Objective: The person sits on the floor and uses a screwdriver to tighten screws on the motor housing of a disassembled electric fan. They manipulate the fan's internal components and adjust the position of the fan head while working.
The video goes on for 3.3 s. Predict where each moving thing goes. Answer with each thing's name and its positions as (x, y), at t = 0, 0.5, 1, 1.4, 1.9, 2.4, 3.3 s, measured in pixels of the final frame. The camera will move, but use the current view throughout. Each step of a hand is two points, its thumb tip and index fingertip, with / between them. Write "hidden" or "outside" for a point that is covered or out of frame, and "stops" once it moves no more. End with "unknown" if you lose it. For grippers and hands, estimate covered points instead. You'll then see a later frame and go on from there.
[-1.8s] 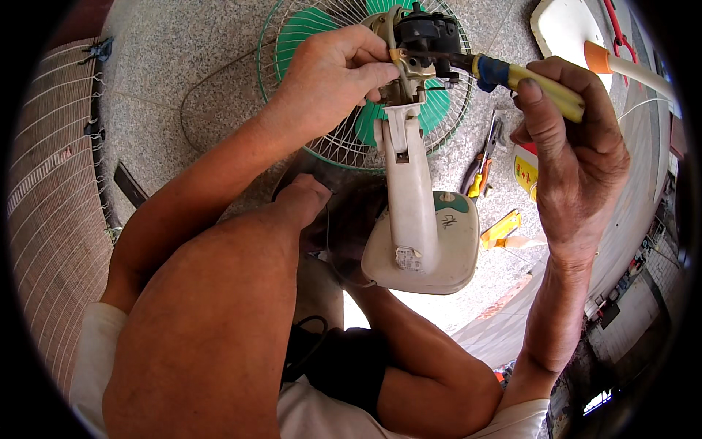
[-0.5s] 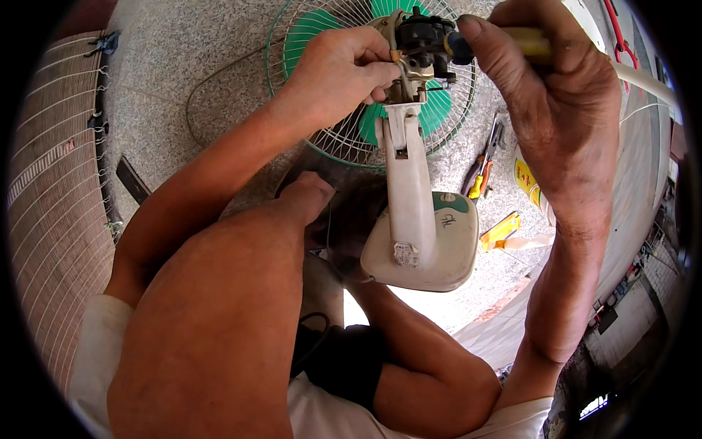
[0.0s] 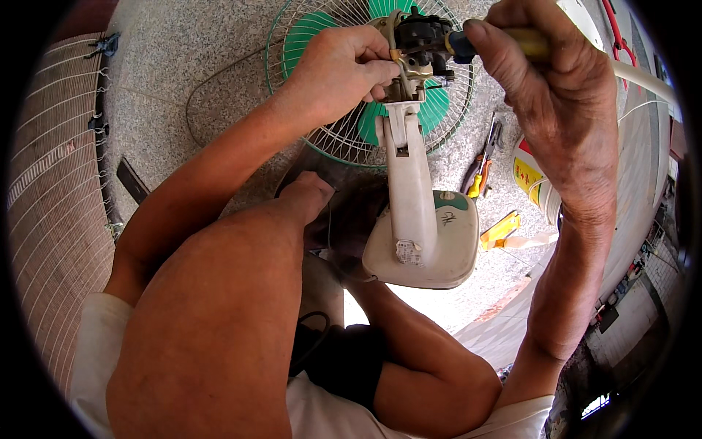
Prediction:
screwdriver with blue-taped pale yellow handle: (466, 46) (468, 46) (475, 52) (478, 51) (480, 62) (481, 60) (492, 64)
right hand: (468, 31)/(507, 53) (487, 52)/(507, 49) (487, 66)/(510, 63) (481, 62)/(484, 35) (483, 58)/(493, 43) (481, 55)/(502, 61) (499, 58)/(508, 58)

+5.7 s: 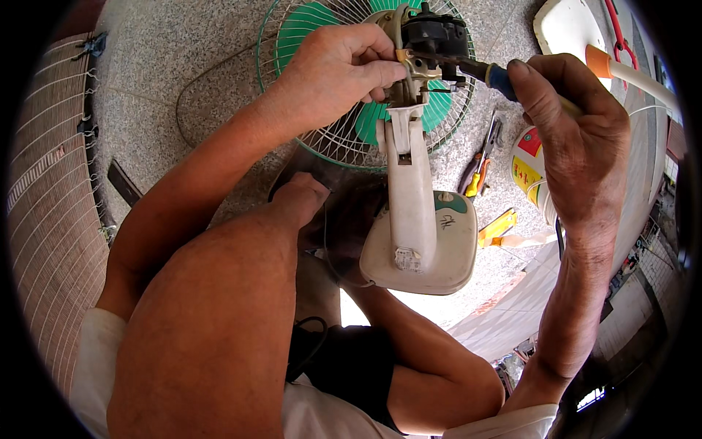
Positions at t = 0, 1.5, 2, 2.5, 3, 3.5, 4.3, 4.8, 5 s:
screwdriver with blue-taped pale yellow handle: (498, 78) (485, 83) (485, 49) (490, 63) (484, 62) (480, 65) (480, 74) (485, 65) (487, 75)
left hand: (397, 71)/(395, 70) (398, 70)/(394, 71) (402, 70)/(395, 69) (401, 72)/(393, 68) (377, 67)/(376, 16) (404, 71)/(403, 29) (395, 69)/(410, 19) (402, 74)/(395, 36) (402, 71)/(396, 28)
right hand: (511, 82)/(514, 73) (496, 98)/(508, 81) (488, 58)/(507, 49) (491, 78)/(500, 69) (504, 72)/(505, 63) (488, 73)/(510, 92) (495, 87)/(500, 68) (499, 72)/(502, 72) (503, 87)/(506, 70)

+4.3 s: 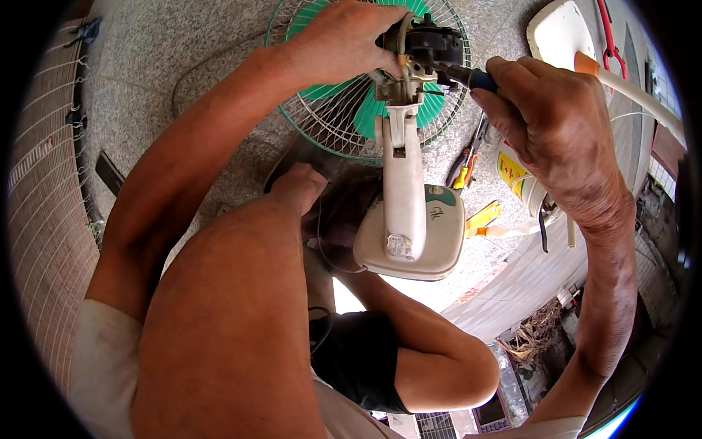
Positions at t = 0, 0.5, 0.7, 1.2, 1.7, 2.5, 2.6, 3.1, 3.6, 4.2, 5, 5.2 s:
electric fan with green blades: (397, 111) (400, 111) (400, 112) (391, 128) (424, 132) (476, 153) (479, 157) (472, 155) (473, 155) (478, 159) (486, 162) (480, 157)
screwdriver with blue-taped pale yellow handle: (480, 80) (485, 73) (486, 82) (500, 142) (512, 196) (507, 250) (508, 253) (507, 242) (501, 235) (502, 239) (514, 247) (514, 243)
left hand: (396, 68)/(414, 22) (405, 73)/(399, 37) (404, 71)/(400, 30) (388, 95)/(403, 30) (414, 111)/(461, 55) (468, 135)/(531, 112) (475, 139)/(536, 116) (472, 127)/(534, 101) (469, 125)/(533, 107) (472, 132)/(542, 121) (481, 145)/(545, 140) (477, 136)/(540, 135)
right hand: (493, 93)/(499, 77) (498, 80)/(498, 79) (501, 94)/(502, 78) (524, 161)/(524, 134) (533, 205)/(531, 193) (517, 271)/(515, 264) (517, 272)/(515, 264) (518, 264)/(509, 254) (517, 252)/(504, 246) (514, 266)/(507, 256) (518, 260)/(513, 256) (516, 258)/(516, 251)

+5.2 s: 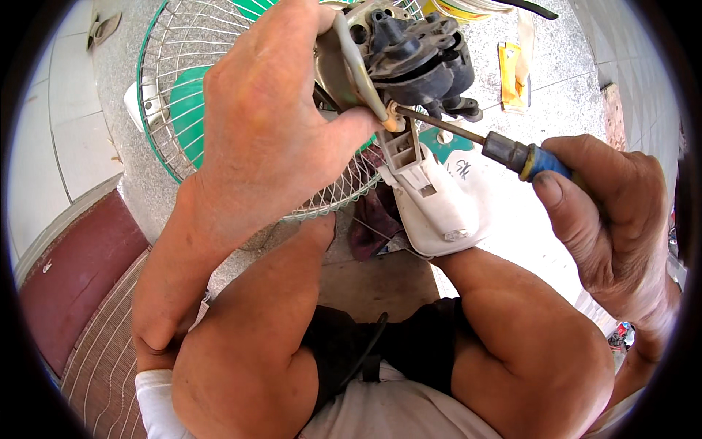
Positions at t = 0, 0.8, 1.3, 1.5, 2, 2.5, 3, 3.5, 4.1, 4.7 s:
screwdriver with blue-taped pale yellow handle: (526, 160) (545, 144) (543, 155) (533, 149) (535, 142) (528, 141) (532, 136) (532, 137) (549, 97) (537, 121)
left hand: (367, 101)/(372, 25) (371, 102)/(374, 14) (360, 100)/(352, 18) (356, 96)/(353, 9) (353, 106)/(350, 23) (356, 106)/(348, 31) (363, 104)/(355, 29) (368, 102)/(357, 27) (366, 105)/(360, 22) (358, 105)/(347, 31)
right hand: (535, 186)/(548, 161) (632, 119)/(580, 147) (556, 214)/(579, 158) (576, 151)/(574, 165) (578, 175)/(569, 157) (545, 181)/(570, 156) (553, 177)/(565, 127) (543, 170)/(565, 124) (616, 87)/(569, 68) (591, 107)/(587, 115)

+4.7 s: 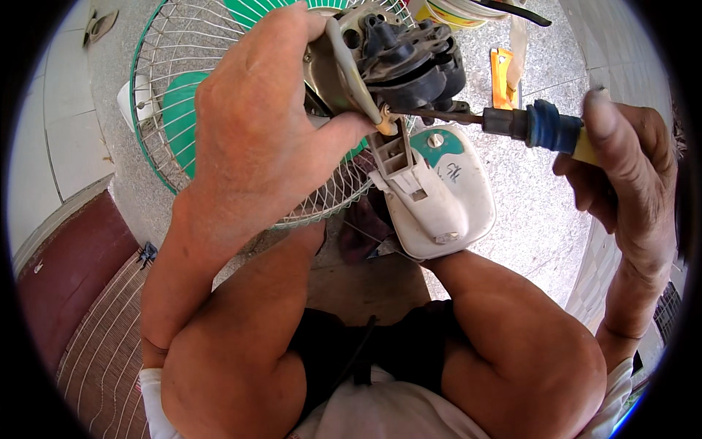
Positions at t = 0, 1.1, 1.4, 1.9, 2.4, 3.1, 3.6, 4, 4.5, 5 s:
electric fan with green blades: (361, 131) (362, 132) (362, 133) (362, 130) (359, 132) (380, 134) (380, 140) (370, 127) (355, 128) (380, 138)
screwdriver with blue-taped pale yellow handle: (529, 125) (530, 146) (521, 155) (532, 148) (528, 153) (536, 174) hidden hidden hidden hidden
left hand: (352, 109)/(346, 34) (354, 108)/(353, 36) (355, 107)/(351, 36) (362, 108)/(366, 26) (357, 103)/(355, 26) (353, 121)/(342, 20) (325, 119)/(330, 12) (310, 101)/(316, 8) (299, 110)/(298, 21) (343, 123)/(355, 21)
right hand: (582, 111)/(579, 119) (549, 204)/(556, 142) (542, 204)/(550, 133) (552, 188)/(553, 128) (545, 191)/(544, 119) (539, 181)/(531, 173) (458, 214)/(459, 208) (436, 221)/(441, 219) (469, 154)/(471, 154) (443, 106)/(451, 101)

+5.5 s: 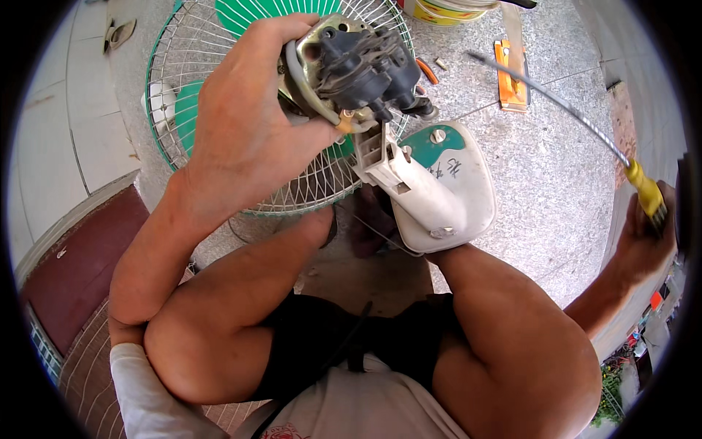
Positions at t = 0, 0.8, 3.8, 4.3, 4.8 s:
long screwdriver with yellow and black handle: (598, 134) (568, 155) hidden hidden (576, 131)
left hand: (335, 117)/(338, 20) (333, 110)/(336, 20) (372, 113)/(338, 35) (366, 110)/(333, 35) (373, 113)/(335, 30)

